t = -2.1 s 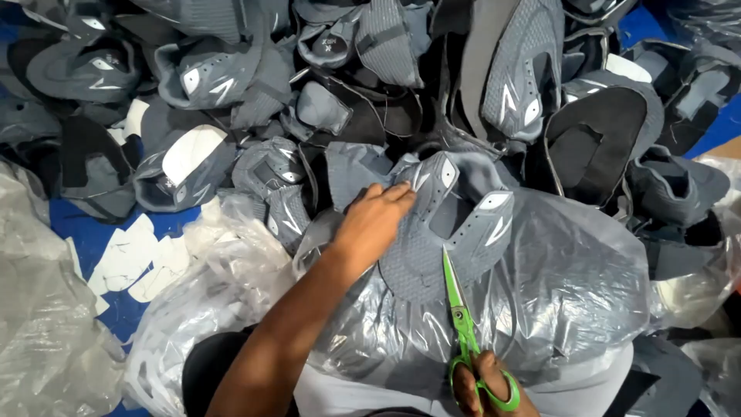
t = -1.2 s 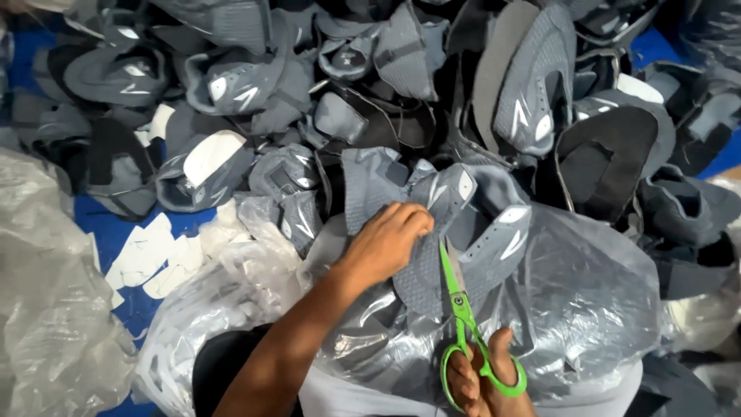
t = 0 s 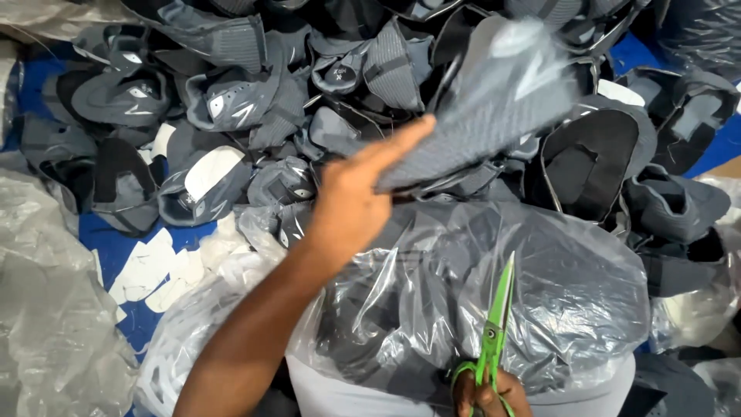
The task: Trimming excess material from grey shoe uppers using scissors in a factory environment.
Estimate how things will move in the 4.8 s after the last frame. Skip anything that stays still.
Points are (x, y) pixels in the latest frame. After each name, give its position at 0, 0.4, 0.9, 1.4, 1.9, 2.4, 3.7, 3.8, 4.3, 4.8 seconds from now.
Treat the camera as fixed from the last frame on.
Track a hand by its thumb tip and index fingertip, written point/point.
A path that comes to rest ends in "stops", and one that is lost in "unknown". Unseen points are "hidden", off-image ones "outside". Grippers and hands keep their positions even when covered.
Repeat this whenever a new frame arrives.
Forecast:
green-handled scissors: (492, 334) (483, 303) (423, 317) (409, 298) (404, 295) (397, 297) (418, 290) (434, 285) (475, 259) (462, 264)
grey shoe upper: (480, 116) (420, 179) (367, 200) (364, 207) (368, 207) (346, 223) (359, 240) (355, 236) (348, 170) (417, 238)
grey shoe upper: (424, 190) (489, 199) (539, 215) stops
left hand: (392, 183)/(430, 122) (362, 234)/(379, 184) (351, 255)/(335, 211) (346, 268)/(328, 225) (349, 273)/(332, 228) (330, 263)/(326, 239) (326, 295)/(332, 255) (316, 295)/(321, 257) (290, 234)/(279, 196) (376, 290)/(371, 263)
right hand: (490, 393)/(469, 401) (477, 353)/(464, 376) (428, 359)/(429, 380) (400, 331)/(415, 358) (388, 346)/(431, 335) (389, 340)/(426, 327) (419, 328)/(458, 309) (427, 327)/(458, 298) (454, 304)/(469, 300) (397, 288)/(415, 286)

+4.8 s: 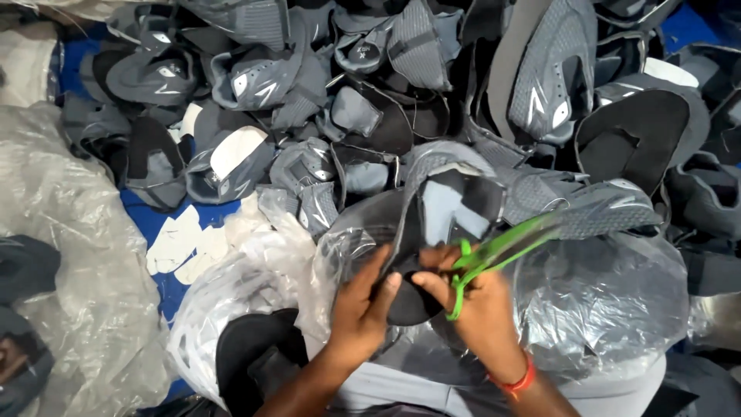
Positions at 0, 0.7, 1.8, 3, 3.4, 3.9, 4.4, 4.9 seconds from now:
green-handled scissors: (486, 257) (594, 250) (548, 246) (516, 271) (679, 280) (605, 262) (627, 248) (547, 250)
grey shoe upper: (440, 229) (427, 245) (420, 254) (438, 250) (404, 211) (403, 226) (467, 289) (365, 302)
left hand: (398, 281)/(392, 254) (378, 284)/(371, 252) (395, 285)/(405, 256) (421, 256)/(420, 225) (338, 200)/(379, 187) (340, 224)/(385, 211) (348, 233)/(396, 220) (419, 244)/(421, 210)
right hand: (418, 280)/(436, 279) (507, 253)/(518, 257) (481, 263)/(506, 260) (476, 282)/(491, 272) (593, 274)/(617, 280) (536, 268)/(554, 274) (520, 267)/(550, 264) (498, 288)/(505, 292)

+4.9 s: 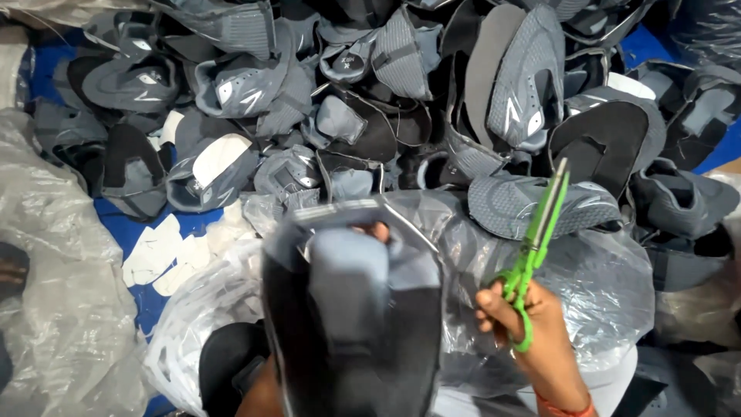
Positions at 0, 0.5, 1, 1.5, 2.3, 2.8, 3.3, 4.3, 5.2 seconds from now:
green-handled scissors: (529, 257) (456, 319) (453, 308) (457, 302) (500, 264) (503, 248) (479, 245) (457, 284) (508, 227)
grey shoe upper: (353, 307) (337, 308) (346, 310) (354, 303) (334, 304) (334, 298) (417, 277) (389, 273) (404, 227)
left hand: (408, 249)/(410, 217) (368, 296)/(372, 269) (337, 317)/(342, 290) (331, 302)/(338, 278) (340, 309)/(345, 287) (349, 296)/(353, 277) (363, 289)/(368, 273) (346, 313)/(351, 297) (393, 225)/(398, 213)
right hand: (483, 294)/(489, 298) (447, 373)/(440, 350) (443, 350)/(452, 351) (442, 349)/(462, 347) (473, 304)/(476, 307) (451, 283)/(468, 278) (451, 289)/(455, 288) (438, 327)/(456, 318) (488, 255)/(501, 273)

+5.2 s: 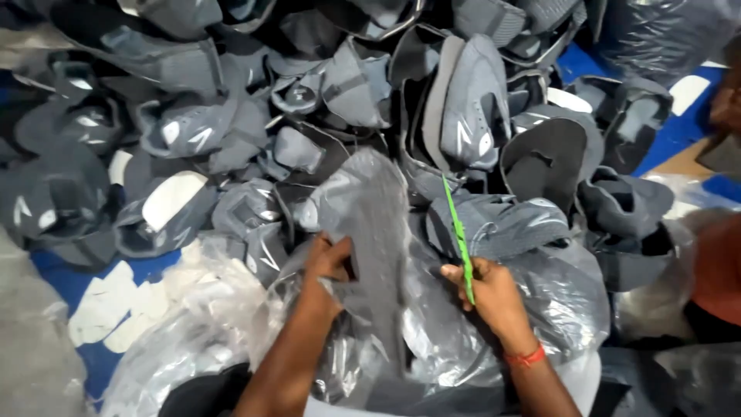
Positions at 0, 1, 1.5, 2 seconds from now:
green-handled scissors: (461, 241) (513, 203) (540, 183) (432, 216)
grey shoe upper: (365, 249) (465, 232) (469, 247) (436, 314)
left hand: (354, 248)/(358, 236) (390, 257)/(383, 233) (395, 261)/(382, 248) (387, 267)/(384, 246)
right hand: (445, 270)/(460, 286) (456, 272)/(449, 275) (472, 267)/(465, 252) (444, 283)/(433, 273)

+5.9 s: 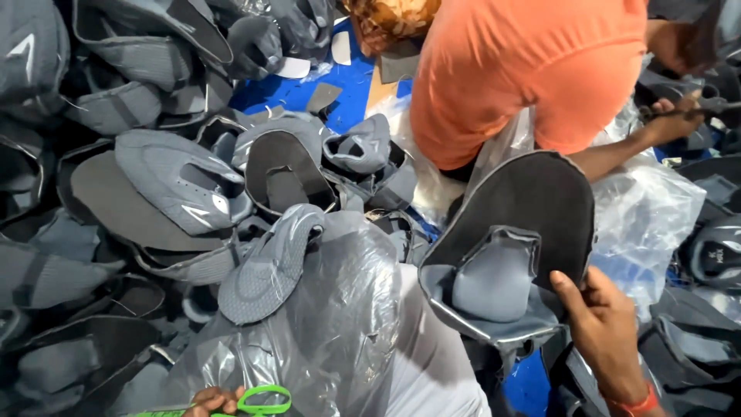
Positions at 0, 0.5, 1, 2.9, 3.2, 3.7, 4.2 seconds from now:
green-handled scissors: hidden outside outside (371, 215) (345, 269) (336, 309) (291, 332)
grey shoe upper: (515, 249) (475, 286) stops
grey shoe upper: (272, 264) (272, 264) (272, 264) (301, 295) (276, 353) outside outside

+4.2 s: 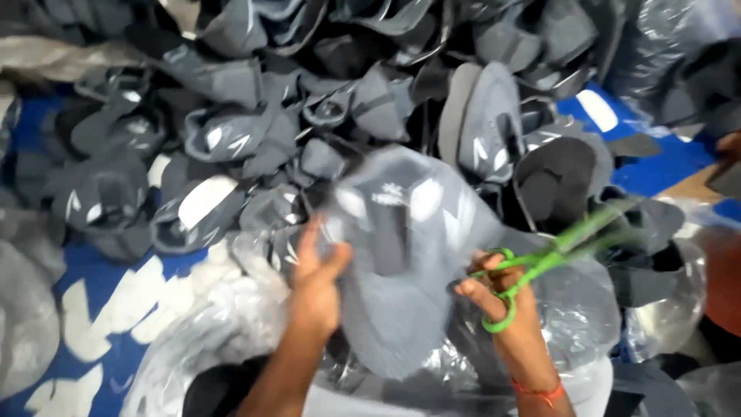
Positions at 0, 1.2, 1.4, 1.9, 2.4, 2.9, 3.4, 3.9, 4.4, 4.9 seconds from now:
green-handled scissors: (544, 261) (537, 326) (539, 360) (451, 376) (442, 363) (442, 370) (434, 358) (444, 376) (524, 352) (451, 348)
grey shoe upper: (399, 255) (419, 286) (420, 282) (423, 273) (415, 273) (421, 273) (421, 274) (428, 277) (443, 219) (408, 276)
left hand: (347, 250)/(329, 217) (418, 299)/(439, 286) (422, 307)/(428, 303) (415, 276)/(417, 273) (406, 280)/(408, 278) (387, 287)/(389, 273) (389, 287)/(390, 283) (331, 256)/(323, 236) (389, 280)/(409, 242) (363, 317)/(339, 285)
right hand: (468, 281)/(483, 266) (491, 346)/(495, 338) (511, 400)/(510, 395) (499, 407)/outside (477, 397)/outside (489, 404)/outside (483, 386)/outside outside (523, 410)/outside (452, 387)/(452, 411)

